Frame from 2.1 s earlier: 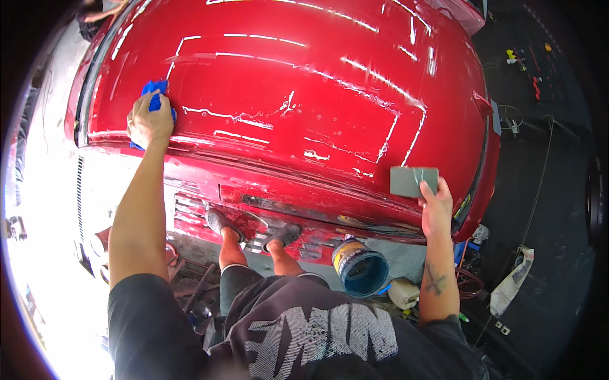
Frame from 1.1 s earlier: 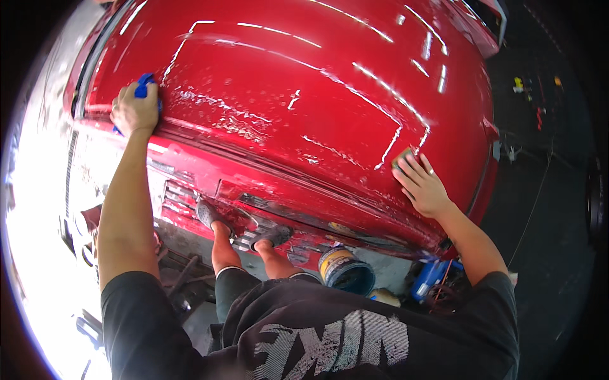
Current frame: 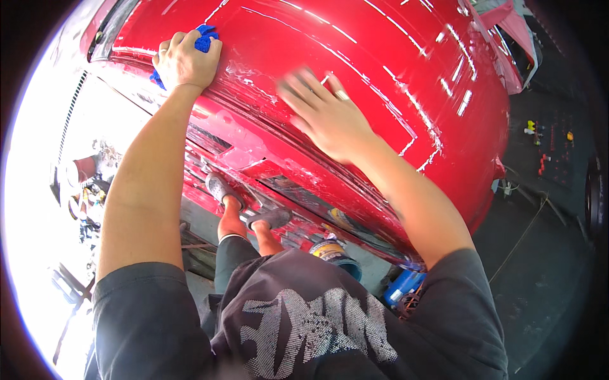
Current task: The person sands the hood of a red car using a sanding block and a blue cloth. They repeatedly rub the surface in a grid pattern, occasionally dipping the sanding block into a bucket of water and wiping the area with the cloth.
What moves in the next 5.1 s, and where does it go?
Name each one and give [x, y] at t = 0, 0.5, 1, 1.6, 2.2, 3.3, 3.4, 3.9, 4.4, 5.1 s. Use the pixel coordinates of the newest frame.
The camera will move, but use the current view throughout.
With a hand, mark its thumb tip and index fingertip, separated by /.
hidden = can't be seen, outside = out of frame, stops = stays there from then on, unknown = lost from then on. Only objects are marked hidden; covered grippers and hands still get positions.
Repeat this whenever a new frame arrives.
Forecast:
blue cloth: [194, 47] [198, 44] [200, 45] [182, 46] [129, 43] stops
gray sanding block: [299, 85] [259, 74] [274, 79] [246, 54] [297, 61] [288, 84] [314, 103] [309, 100] [269, 74] [284, 83]
left hand: [214, 41]/[197, 32] [217, 39]/[203, 29] [219, 42]/[206, 37] [191, 37]/[179, 40] [142, 33]/[133, 35] stops
right hand: [299, 124]/[289, 93] [259, 112]/[253, 84] [280, 121]/[268, 91] [248, 88]/[234, 62] [286, 97]/[275, 61] [279, 118]/[264, 86] [307, 139]/[291, 106] [299, 132]/[284, 100] [262, 110]/[248, 80] [276, 117]/[261, 87]

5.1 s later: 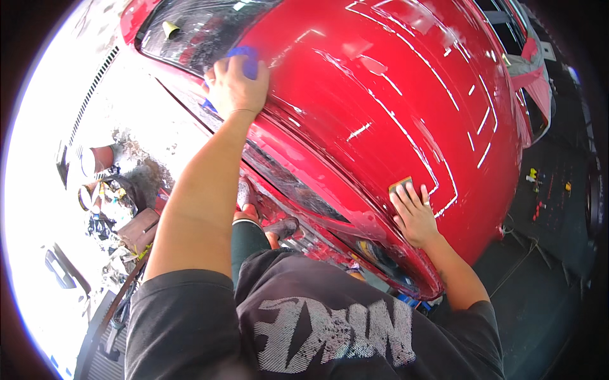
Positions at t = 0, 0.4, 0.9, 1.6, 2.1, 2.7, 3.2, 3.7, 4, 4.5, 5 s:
blue cloth: [240, 68] [237, 70] [195, 63] [200, 67] stops
gray sanding block: [402, 188] [276, 75] [292, 83] [253, 70] [269, 85] [263, 44] [279, 22] [276, 28] [274, 31] [270, 37] [277, 60]
left hand: [260, 65]/[242, 58] [256, 69]/[245, 65] [207, 53]/[199, 57] [216, 57]/[207, 57] [217, 58]/[208, 57] [220, 58]/[210, 56] [224, 58]/[212, 56] [220, 61]/[208, 59] stops
right hand: [390, 211]/[385, 186] [283, 112]/[271, 88] [293, 118]/[282, 90] [256, 103]/[248, 79] [261, 114]/[256, 87] [248, 67]/[259, 44] [258, 48]/[275, 28] [244, 63]/[259, 41] [273, 41]/[287, 21] [267, 65]/[267, 41] [279, 92]/[272, 65]

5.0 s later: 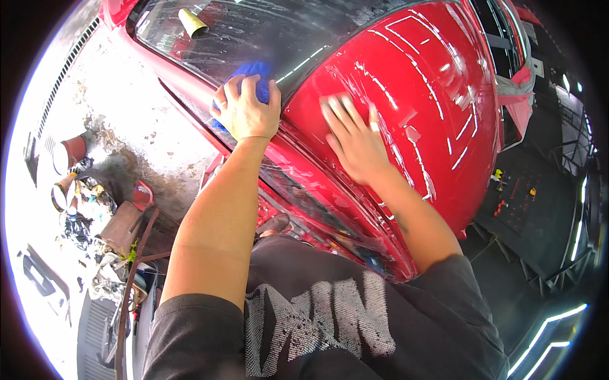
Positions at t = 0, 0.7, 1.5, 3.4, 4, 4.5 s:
blue cloth: [247, 85] [251, 82] [403, 207] [258, 103] stops
gray sanding block: [336, 104] [395, 198] [421, 250] [331, 130] [323, 89] [307, 112]
left hand: [272, 86]/[257, 78] [274, 80]/[254, 65] [410, 231]/[409, 222] [280, 95]/[270, 98] [282, 98]/[271, 104] [283, 98]/[272, 104]
right hand: [332, 139]/[330, 109] [388, 215]/[392, 194] [417, 256]/[424, 246] [323, 159]/[318, 132] [306, 111]/[317, 85] [297, 129]/[305, 101]

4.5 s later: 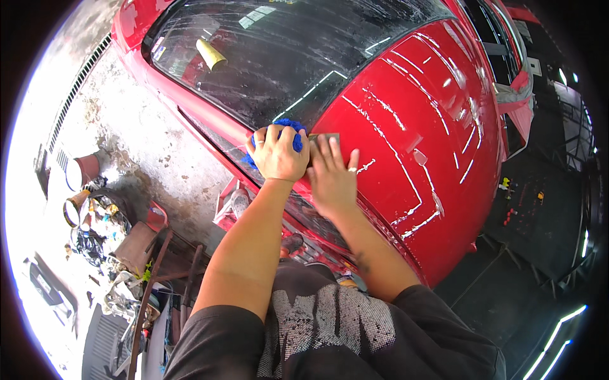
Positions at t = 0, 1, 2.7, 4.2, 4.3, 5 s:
blue cloth: [283, 137] [429, 201] [423, 150] [426, 144] [427, 145] [442, 165]
gray sanding block: [324, 143] [436, 225] [333, 119] [388, 62] [382, 75] [423, 35]
left hand: [302, 131]/[292, 136] [439, 218]/[430, 203] [325, 144]/[343, 117] [379, 80]/[387, 61] [367, 94]/[377, 73] [426, 43]/[428, 33]
right hand: [316, 159]/[322, 133] [435, 227]/[433, 219] [415, 150]/[432, 149] [418, 144]/[433, 143] [418, 145]/[434, 144] [434, 163]/[451, 163]

